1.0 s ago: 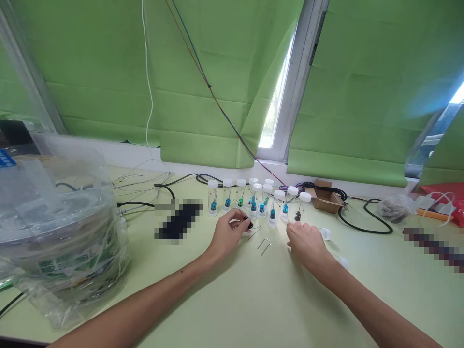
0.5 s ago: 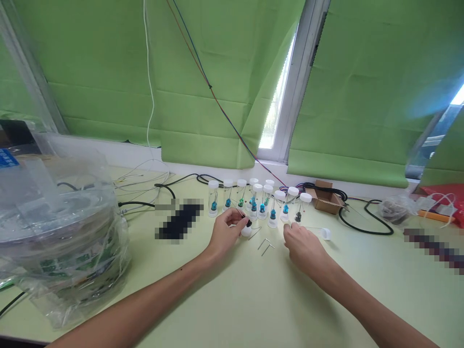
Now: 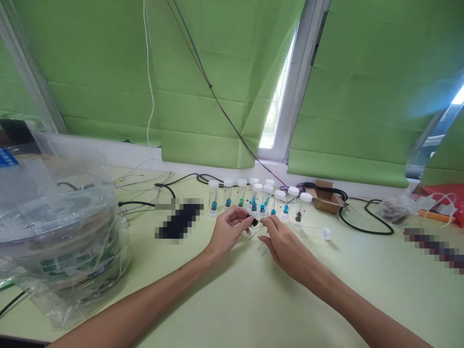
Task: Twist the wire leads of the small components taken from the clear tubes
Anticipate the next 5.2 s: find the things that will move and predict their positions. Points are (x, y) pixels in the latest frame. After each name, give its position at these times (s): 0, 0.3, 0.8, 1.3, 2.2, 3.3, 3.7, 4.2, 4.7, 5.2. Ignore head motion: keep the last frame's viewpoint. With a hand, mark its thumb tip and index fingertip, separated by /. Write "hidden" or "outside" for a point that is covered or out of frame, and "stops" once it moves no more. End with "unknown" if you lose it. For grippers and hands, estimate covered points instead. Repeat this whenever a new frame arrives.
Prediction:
black needle-tip component: (254, 222) (259, 227) (260, 227) (265, 229) (269, 229) (269, 228) (269, 227) (268, 229) (267, 231) (273, 226)
left hand: (254, 217)/(249, 217) (257, 223)/(253, 223) (252, 218)/(253, 221) (252, 215)/(254, 225) (254, 217)/(255, 227) (258, 226)/(248, 237) (259, 229)/(248, 238) (259, 231)/(248, 241) (259, 235)/(248, 244) (256, 216)/(254, 228)
right hand: (264, 235)/(258, 227) (264, 233)/(258, 224) (264, 232)/(258, 221) (263, 232)/(258, 221) (263, 230)/(261, 219) (265, 230)/(260, 218) (263, 231)/(259, 218) (262, 233)/(257, 221) (261, 235)/(256, 224) (265, 227)/(263, 218)

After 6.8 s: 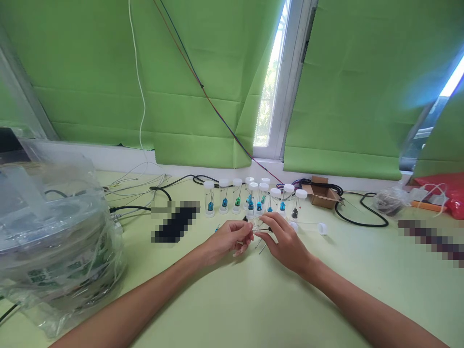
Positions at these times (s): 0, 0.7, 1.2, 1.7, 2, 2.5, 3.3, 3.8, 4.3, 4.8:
black needle-tip component: (269, 229) hidden hidden hidden (272, 231) (261, 233) (236, 220) (233, 221) stops
clear plastic tube: (262, 227) (261, 232) (261, 234) (261, 232) (265, 227) (260, 228) (242, 215) stops
left hand: (253, 223)/(252, 240) (256, 228)/(247, 245) (257, 232)/(246, 246) (256, 226)/(244, 242) (254, 221)/(257, 229) (265, 237)/(264, 229) (248, 219)/(246, 214) (244, 218)/(241, 215) stops
right hand: (260, 232)/(257, 221) (258, 238)/(253, 227) (258, 240)/(251, 231) (257, 237)/(252, 226) (260, 227)/(260, 214) (262, 227)/(263, 215) (259, 226)/(256, 221) (253, 237)/(249, 230) (256, 231)/(251, 230) (257, 231)/(254, 234)

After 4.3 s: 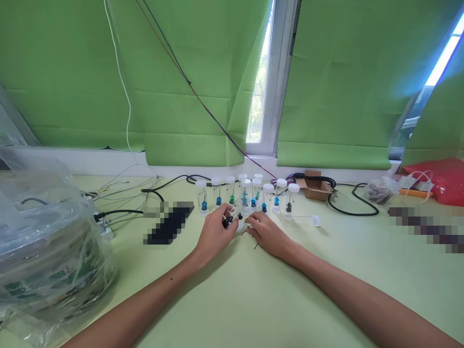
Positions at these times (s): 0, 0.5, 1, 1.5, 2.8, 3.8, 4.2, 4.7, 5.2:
black needle-tip component: (227, 221) (228, 222) (227, 222) (227, 221) (230, 222) (234, 229) (236, 231) (237, 231) (237, 227)
clear plastic tube: (233, 215) (234, 215) (233, 216) (233, 215) (238, 216) (243, 224) (244, 225) (245, 225) (244, 220)
thin metal pin: (244, 230) (245, 230) (245, 231) (245, 231) (253, 211) (255, 213) (254, 215) (255, 216) hidden
left hand: (237, 218)/(235, 213) (238, 219)/(235, 216) (238, 219)/(235, 215) (239, 218)/(235, 212) (244, 221)/(240, 210) (248, 234)/(246, 223) (251, 235)/(249, 225) (253, 235)/(251, 226) (252, 229)/(250, 222)
right hand: (250, 228)/(245, 227) (251, 228)/(249, 231) (251, 228)/(250, 231) (250, 232)/(251, 234) (258, 214)/(260, 220) (260, 211)/(259, 209) (262, 210)/(257, 207) (263, 209)/(260, 204) (262, 209)/(262, 198)

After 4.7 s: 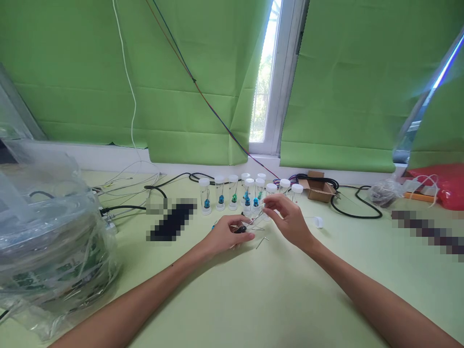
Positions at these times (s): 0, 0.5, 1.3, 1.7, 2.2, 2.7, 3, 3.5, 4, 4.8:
black needle-tip component: (240, 229) (240, 225) (255, 227) (254, 230) (252, 228) (260, 220) (262, 220) (262, 221) (253, 234) (250, 246)
clear plastic tube: (248, 223) (247, 218) (257, 222) (254, 224) (251, 222) (253, 213) (252, 212) (252, 213) (244, 226) (242, 236)
white tube cap: (242, 224) (242, 224) (242, 224) (240, 223) (240, 223) (231, 197) (233, 201) (235, 204) (231, 213) (228, 219)
left hand: (256, 234)/(253, 225) (255, 228)/(253, 221) (241, 224)/(243, 218) (243, 227)/(244, 226) (242, 226)/(242, 225) (233, 196)/(236, 191) (235, 199)/(240, 195) (236, 200)/(240, 202) (234, 201)/(238, 212) (235, 213)/(232, 226)
right hand: (266, 208)/(263, 203) (265, 208)/(266, 198) (259, 217)/(261, 204) (255, 222)/(256, 208) (251, 230)/(250, 223) (256, 220)/(255, 209) (256, 221)/(254, 206) (256, 224)/(253, 207) (247, 235)/(245, 221) (244, 248)/(243, 239)

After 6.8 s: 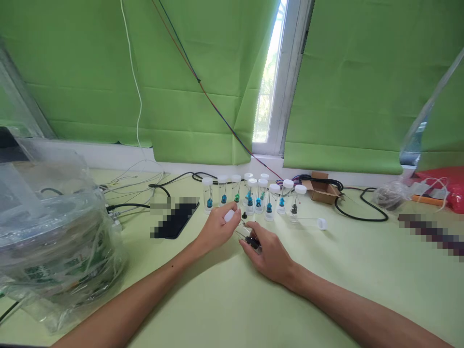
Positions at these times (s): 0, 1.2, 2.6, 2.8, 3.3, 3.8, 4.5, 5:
black needle-tip component: (252, 241) (237, 198) hidden (229, 204) stops
clear plastic tube: (243, 230) (234, 189) (234, 192) (231, 197) stops
white tube cap: (229, 216) (229, 171) (234, 180) stops
clear plastic tube with white end: (312, 223) (312, 223) hidden hidden (312, 225) (302, 228) (298, 228) (296, 227)
left hand: (241, 210)/(233, 222) (241, 180)/(234, 168) (236, 196)/(238, 195) (232, 214)/(230, 220) (223, 232)/(220, 234) (222, 231)/(221, 228) (222, 225)/(223, 232) (225, 225)/(225, 232)
right hand: (244, 242)/(244, 229) (255, 224)/(256, 212) (289, 214)/(287, 217) (300, 222)/(291, 222) (291, 228)/(285, 227) (274, 230)/(271, 228) (264, 229)/(264, 227) (260, 232)/(263, 235)

